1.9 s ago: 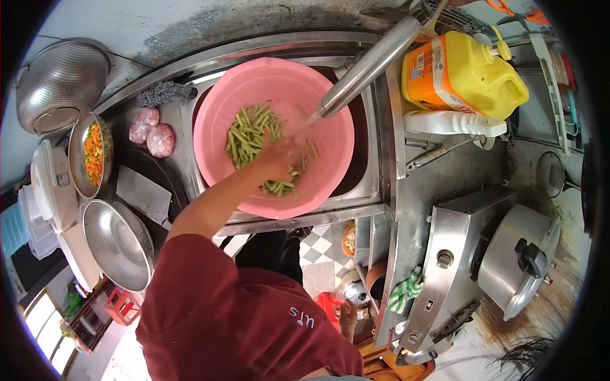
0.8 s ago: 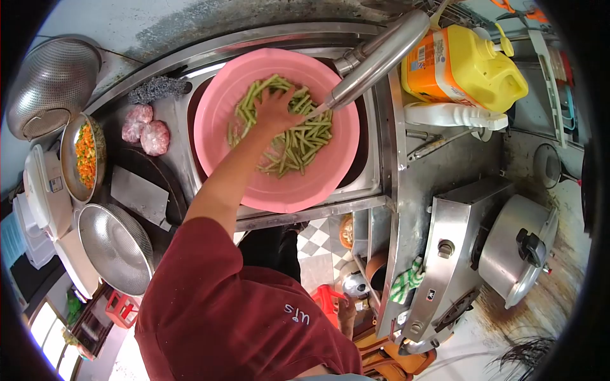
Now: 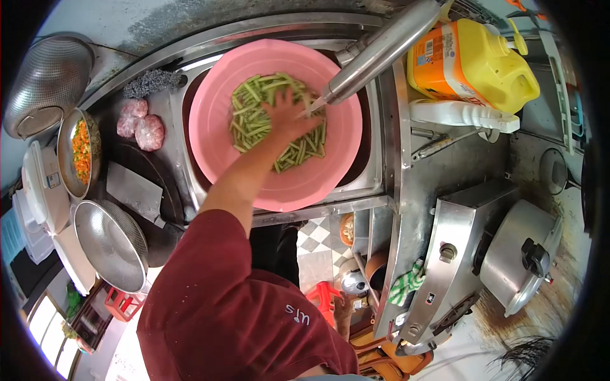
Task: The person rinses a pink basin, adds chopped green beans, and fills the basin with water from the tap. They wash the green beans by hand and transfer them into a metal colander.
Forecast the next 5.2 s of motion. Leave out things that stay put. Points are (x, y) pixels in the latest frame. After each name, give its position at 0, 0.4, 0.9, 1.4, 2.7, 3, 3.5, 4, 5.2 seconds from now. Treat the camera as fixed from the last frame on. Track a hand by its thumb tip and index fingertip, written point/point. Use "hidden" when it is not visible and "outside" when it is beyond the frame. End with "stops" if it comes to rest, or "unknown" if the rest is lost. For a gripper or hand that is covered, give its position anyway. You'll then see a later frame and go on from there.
chopped green beans: (274, 122) (278, 122) (277, 119) (290, 136) (275, 123) (281, 122) (301, 130) (282, 137) (277, 123)
left hand: (313, 123)/(301, 99) (265, 163)/(284, 144) (291, 170)/(299, 151) (320, 104)/(312, 91) (317, 125)/(313, 99) (285, 175)/(292, 152) (306, 93)/(295, 90) (248, 155)/(257, 132) (244, 126)/(260, 128)
right hand: (336, 298)/(340, 292) (343, 292)/(346, 286) (339, 293)/(342, 286) (334, 291)/(336, 286) (332, 290)/(334, 284) (337, 283)/(340, 276) (336, 286)/(340, 280) (334, 208)/(337, 192) (288, 101)/(299, 84)

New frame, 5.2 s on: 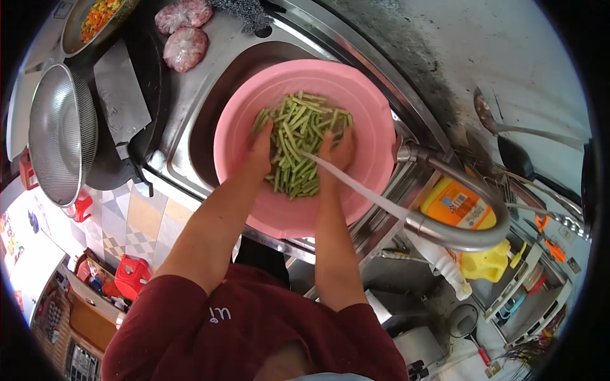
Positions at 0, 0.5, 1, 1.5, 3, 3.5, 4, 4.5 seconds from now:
chopped green beans: (299, 141) (294, 137) (297, 135) (289, 144) (304, 154) (303, 141) (302, 116) (297, 129)
left hand: (270, 118)/(279, 128) (278, 120)/(289, 129) (285, 136)/(289, 141) (259, 116)/(270, 116) (282, 140)/(280, 152) (286, 137)/(275, 110) (293, 130)/(282, 111) (267, 114)/(282, 112)
right hand: (327, 135)/(347, 129) (299, 119)/(313, 106) (310, 120)/(319, 112) (288, 109)/(295, 94) (319, 137)/(333, 131) (320, 114)/(338, 98) (284, 122)/(301, 100) (266, 144)/(281, 120)

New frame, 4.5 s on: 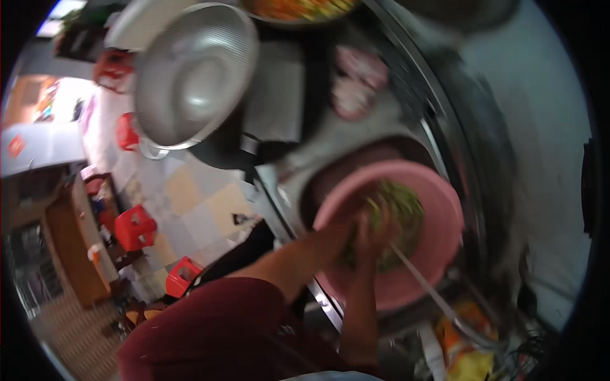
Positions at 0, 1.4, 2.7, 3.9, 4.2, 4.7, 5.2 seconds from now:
chopped green beans: (393, 217) (382, 225) (378, 224) (384, 235) (390, 223) (371, 243) (399, 241)
left hand: (376, 192)/(384, 195) (388, 209)/(379, 185) (375, 201)/(382, 208) (388, 235)/(385, 234) (392, 223)/(395, 201) (395, 214)/(386, 209) (403, 243)/(409, 230)
right hand: (366, 216)/(387, 204) (395, 208)/(409, 191) (371, 234)/(395, 224) (385, 250)/(395, 234) (397, 219)/(411, 197) (390, 228)/(403, 225) (412, 252)/(430, 233)

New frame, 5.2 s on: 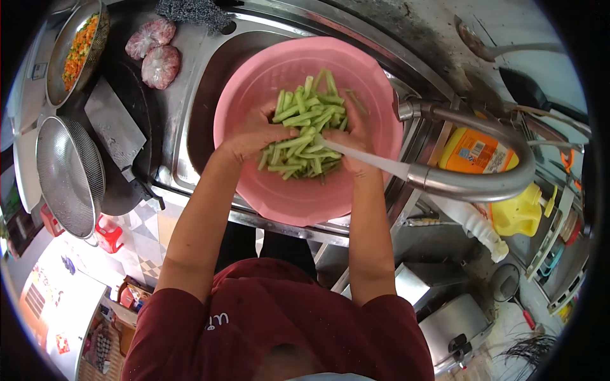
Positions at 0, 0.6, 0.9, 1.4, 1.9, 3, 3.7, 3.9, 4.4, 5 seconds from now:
chopped green beans: (307, 129) (308, 114) (310, 115) (314, 127) (303, 120) (281, 138) (296, 123) (298, 125) (314, 129) (306, 142)
metal tap handle: (399, 108) (399, 108) (399, 108) (411, 108) (400, 113) (404, 111) (404, 111) (404, 111) (401, 113) (402, 121)
left hand: (299, 130)/(302, 111) (286, 162)/(302, 117) (294, 128)/(282, 97) (277, 143)/(273, 113) (313, 174)/(317, 151) (57, 223)/(64, 205) (87, 238)/(89, 223) (161, 244)/(136, 231) (284, 143)/(280, 108) (308, 99)/(314, 81)
right hand: (328, 127)/(337, 94) (300, 143)/(315, 119) (314, 115)/(328, 118) (393, 99)/(403, 87) (413, 126)/(414, 119) (294, 190)/(294, 173) (277, 137)/(302, 108) (290, 143)/(281, 112) (394, 130)/(380, 131) (315, 91)/(315, 78)

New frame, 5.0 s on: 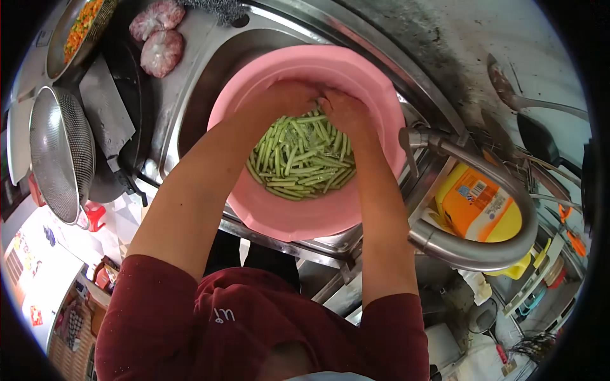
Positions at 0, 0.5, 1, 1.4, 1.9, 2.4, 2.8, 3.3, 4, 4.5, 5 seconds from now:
chopped green beans: (303, 154) (295, 173) (319, 155) (329, 143) (319, 147) (31, 135) (47, 161) (58, 155) stops
left hand: (313, 110)/(321, 92) (296, 178)/(281, 128) (309, 183)/(320, 116) (311, 186)/(324, 115) (300, 183)/(316, 106) unknown
right hand: (321, 103)/(323, 89) (305, 164)/(318, 143) (314, 166)/(331, 137) (319, 161)/(337, 133) (305, 163)/(332, 129) (24, 189)/(28, 106) (44, 163)/(43, 130) (257, 165)/(261, 152) (321, 107)/(325, 100) (310, 153)/(311, 140) (317, 155)/(316, 145)

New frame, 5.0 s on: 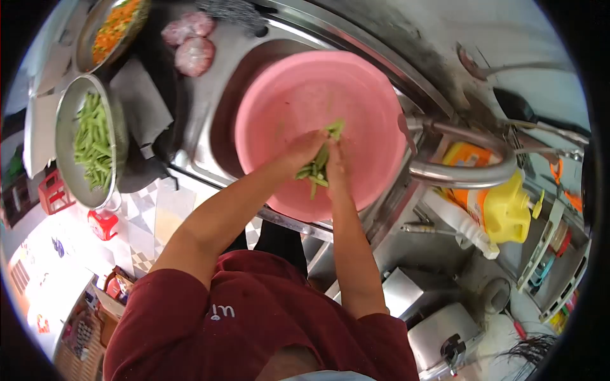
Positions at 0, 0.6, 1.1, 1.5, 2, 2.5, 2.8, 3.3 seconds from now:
left hand: (322, 131)/(328, 143) (77, 118)/(113, 96) (65, 153)/(65, 138) (265, 126)/(275, 108) (318, 129)/(314, 129) (311, 162)/(309, 170) (320, 175)/(314, 185) (315, 203)/(317, 196)
right hand: (331, 141)/(329, 135) (82, 124)/(106, 86) (90, 165)/(92, 146) (327, 102)/(331, 92) (322, 132)/(323, 133) (308, 165)/(310, 160) (327, 184)/(325, 177) (337, 154)/(335, 147)

